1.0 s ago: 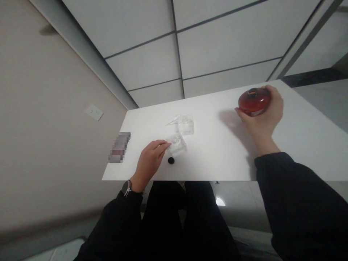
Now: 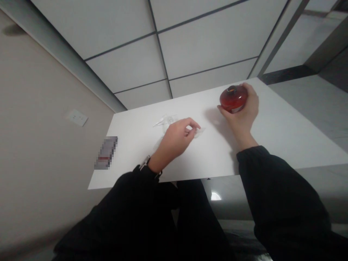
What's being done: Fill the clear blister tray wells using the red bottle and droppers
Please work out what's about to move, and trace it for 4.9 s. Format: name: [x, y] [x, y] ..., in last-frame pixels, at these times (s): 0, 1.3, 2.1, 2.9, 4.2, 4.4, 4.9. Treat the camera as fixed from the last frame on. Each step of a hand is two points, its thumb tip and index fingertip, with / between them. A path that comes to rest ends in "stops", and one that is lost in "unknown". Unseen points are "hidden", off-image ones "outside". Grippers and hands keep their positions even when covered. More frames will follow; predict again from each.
red bottle: [233, 99] [233, 99] [234, 99] [233, 102] [182, 118] [182, 118] [184, 115]
clear square container: [170, 124] [170, 124] [171, 130] [165, 134] stops
left hand: [193, 131]/[199, 131] [149, 143]/[146, 121] [166, 131]/[167, 112] [157, 125]/[157, 113] [146, 112]/[147, 122] [147, 112]/[141, 124] [147, 112]/[141, 123]
right hand: [218, 109]/[241, 85] [219, 106]/[242, 84] [216, 110]/[242, 86] [214, 112]/[242, 87] [184, 124]/[170, 114] [185, 124]/[170, 115] [184, 121]/[170, 115]

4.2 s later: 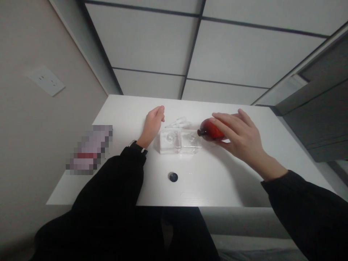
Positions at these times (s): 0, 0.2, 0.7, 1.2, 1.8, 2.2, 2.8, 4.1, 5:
red bottle: [217, 128] [217, 128] [221, 125] [222, 120] [223, 117] [222, 116] [222, 115] [217, 108] [223, 124]
left hand: [163, 105]/[161, 118] [163, 106]/[153, 119] [163, 106]/[154, 118] [163, 107]/[154, 118] [163, 108]/[155, 118] [164, 108]/[161, 121] [165, 108]/[162, 122] [165, 107]/[159, 121] [163, 108]/[154, 118]
right hand: [213, 135]/[207, 119] [212, 135]/[205, 120] [214, 131]/[203, 120] [215, 129]/[199, 121] [215, 130]/[198, 121] [217, 129]/[196, 121] [214, 129]/[193, 123] [215, 125]/[184, 129] [210, 139]/[223, 106]

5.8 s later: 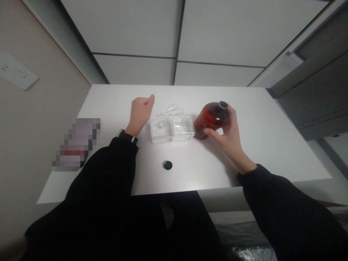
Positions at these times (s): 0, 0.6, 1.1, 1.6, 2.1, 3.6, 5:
black screw cap: [167, 165] [172, 167] [240, 90] [222, 103] [217, 109] stops
right hand: [203, 130]/[222, 100] [169, 170]/[167, 164] [236, 97]/[239, 88] [223, 107]/[222, 102] [215, 115]/[216, 106] [215, 114]/[217, 107] [216, 113]/[208, 108]

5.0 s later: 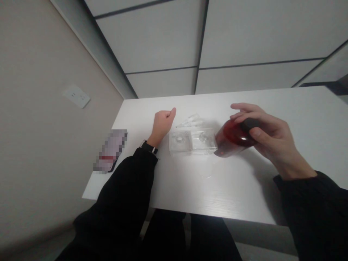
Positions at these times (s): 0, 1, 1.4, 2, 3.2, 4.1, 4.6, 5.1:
clear dropper top: [188, 120] [188, 120] [189, 117] [168, 106] [170, 118] [178, 135] stops
left hand: [175, 108]/[165, 119] [182, 111]/[184, 110] [194, 118]/[195, 115] [166, 112]/[163, 96] [176, 125]/[172, 110] [186, 143]/[191, 131] [188, 156]/[196, 132] [181, 157]/[192, 125]
right hand: [246, 130]/[236, 124] [305, 94]/[265, 100] [289, 90]/[255, 99] [273, 93]/[258, 101] [258, 95]/[250, 104] [254, 97]/[250, 109] unknown

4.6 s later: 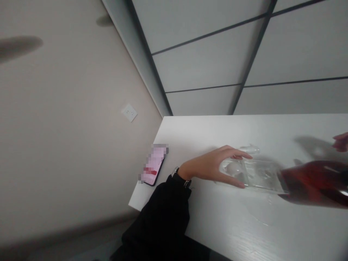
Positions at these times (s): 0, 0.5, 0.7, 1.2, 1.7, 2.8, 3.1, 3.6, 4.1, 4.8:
clear dropper top: [249, 149] [249, 149] [249, 149] [254, 139] [286, 142] [274, 169] stops
left hand: [249, 192]/[256, 162] [240, 192]/[250, 153] [243, 144]/[241, 133] [251, 145]/[259, 138] [301, 153]/[294, 135] [204, 135]/[205, 133] [210, 136]/[212, 132] [210, 134]/[213, 131] [217, 134]/[226, 140] [237, 144]/[241, 154]

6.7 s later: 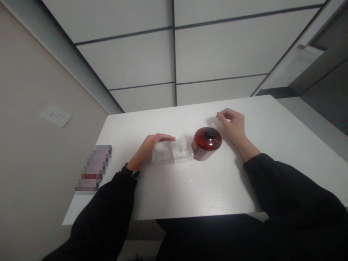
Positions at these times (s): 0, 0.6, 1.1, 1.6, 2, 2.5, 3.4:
clear dropper top: [160, 148] [160, 148] [157, 146] [148, 136] [146, 135] [147, 137] [149, 137]
left hand: [162, 132]/[174, 141] [150, 145]/[168, 137] [162, 153]/[162, 146] [149, 143]/[153, 137] [146, 141]/[150, 135] [148, 144]/[151, 135] [151, 144]/[155, 136]

